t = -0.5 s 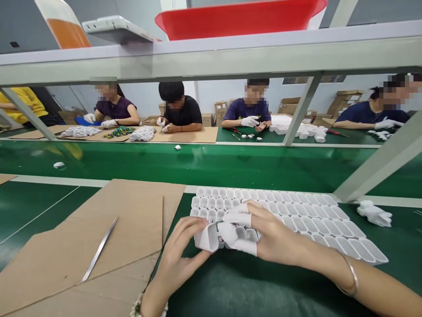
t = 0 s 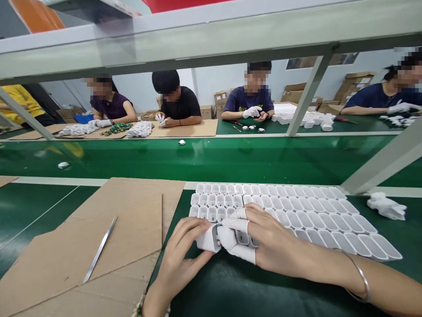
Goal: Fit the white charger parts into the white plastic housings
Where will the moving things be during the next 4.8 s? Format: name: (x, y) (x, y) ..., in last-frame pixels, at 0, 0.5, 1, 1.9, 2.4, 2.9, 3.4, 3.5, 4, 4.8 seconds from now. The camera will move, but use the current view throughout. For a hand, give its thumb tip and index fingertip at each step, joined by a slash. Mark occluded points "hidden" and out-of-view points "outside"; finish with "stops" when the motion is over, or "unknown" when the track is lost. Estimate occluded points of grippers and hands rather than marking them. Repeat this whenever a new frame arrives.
white plastic housing: (209, 239) (214, 238) (214, 242) (219, 270) (210, 267) (203, 270) (207, 272) (208, 271) (211, 270) (205, 266)
white charger part with green circuit board: (226, 236) (229, 237) (227, 238) (228, 267) (214, 267) (205, 271) (207, 272) (208, 271) (210, 271) (205, 266)
left hand: (210, 244)/(213, 227) (213, 246)/(217, 228) (219, 250)/(216, 228) (226, 278)/(225, 237) (233, 260)/(225, 254) (226, 262)/(217, 262) (226, 256)/(222, 260) (227, 257)/(222, 259) (234, 272)/(223, 268) (237, 281)/(220, 269)
right hand: (231, 243)/(233, 243) (232, 241)/(241, 247) (228, 256)/(228, 238) (232, 270)/(211, 257) (218, 277)/(207, 270) (215, 286)/(203, 280) (217, 289)/(199, 233) (217, 291)/(198, 232) (214, 287)/(201, 242) (219, 274)/(203, 251)

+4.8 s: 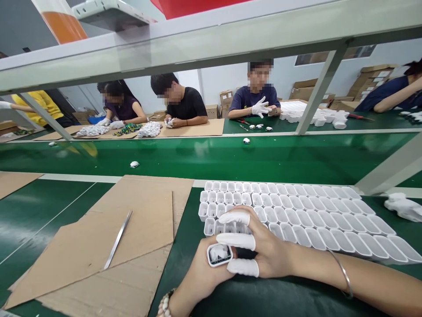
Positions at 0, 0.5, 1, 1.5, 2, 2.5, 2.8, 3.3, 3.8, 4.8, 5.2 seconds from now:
white plastic housing: (220, 255) (220, 255) (219, 254) (216, 253) (223, 245) (225, 223) (216, 207) (228, 178) stops
white charger part with green circuit board: (220, 254) (221, 256) (218, 256) (216, 253) (220, 242) (224, 218) hidden hidden hidden hidden hidden
white plastic housing: (210, 226) (210, 226) (210, 226) (210, 226) hidden hidden hidden (198, 218) (196, 219) (208, 205) (215, 209)
white charger part with green circuit board: (134, 164) (134, 164) (134, 164) (134, 164) (134, 164) (134, 164) (134, 164) (134, 164) (134, 164) (250, 209) (239, 208)
left hand: (247, 272)/(231, 261) (249, 276)/(231, 263) (247, 272)/(230, 258) (239, 262)/(228, 256) (233, 244)/(226, 226) (232, 226)/(223, 199) (211, 216)/(203, 187) (199, 227)/(199, 225) (197, 227)/(198, 223) (207, 210)/(204, 195) (209, 214)/(212, 196)
right hand: (231, 265)/(216, 242) (231, 271)/(213, 257) (229, 267)/(210, 253) (233, 261)/(218, 240) (229, 258)/(221, 238) (233, 227)/(223, 208) (220, 207)/(215, 196) (214, 168)/(214, 162) (180, 168)/(181, 164) (251, 207)/(242, 194) (239, 213)/(227, 194)

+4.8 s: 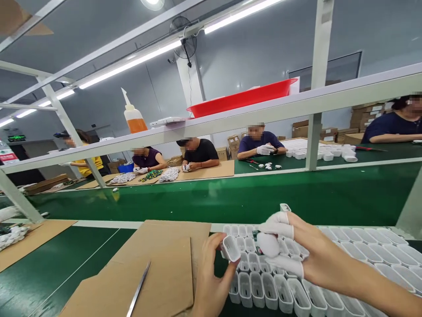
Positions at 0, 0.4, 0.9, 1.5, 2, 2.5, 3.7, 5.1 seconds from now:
white plastic housing: (231, 248) (239, 251) (243, 254) (244, 259) (247, 263) (242, 258) (244, 257) (253, 267)
white charger part with green circuit board: (267, 244) (259, 247) (258, 252) (258, 257) (260, 260) (259, 249) (257, 252) (256, 264)
left hand: (231, 255)/(226, 237) (234, 260)/(234, 238) (238, 263)/(241, 241) (241, 267)/(246, 246) (246, 273)/(248, 250) (242, 269)/(241, 245) (241, 265)/(243, 244) (258, 283)/(250, 249)
right hand: (272, 248)/(261, 233) (262, 255)/(248, 234) (262, 257)/(253, 251) (291, 262)/(281, 272) (295, 265)/(286, 275) (268, 259)/(253, 237) (274, 253)/(263, 259) (266, 281)/(251, 265)

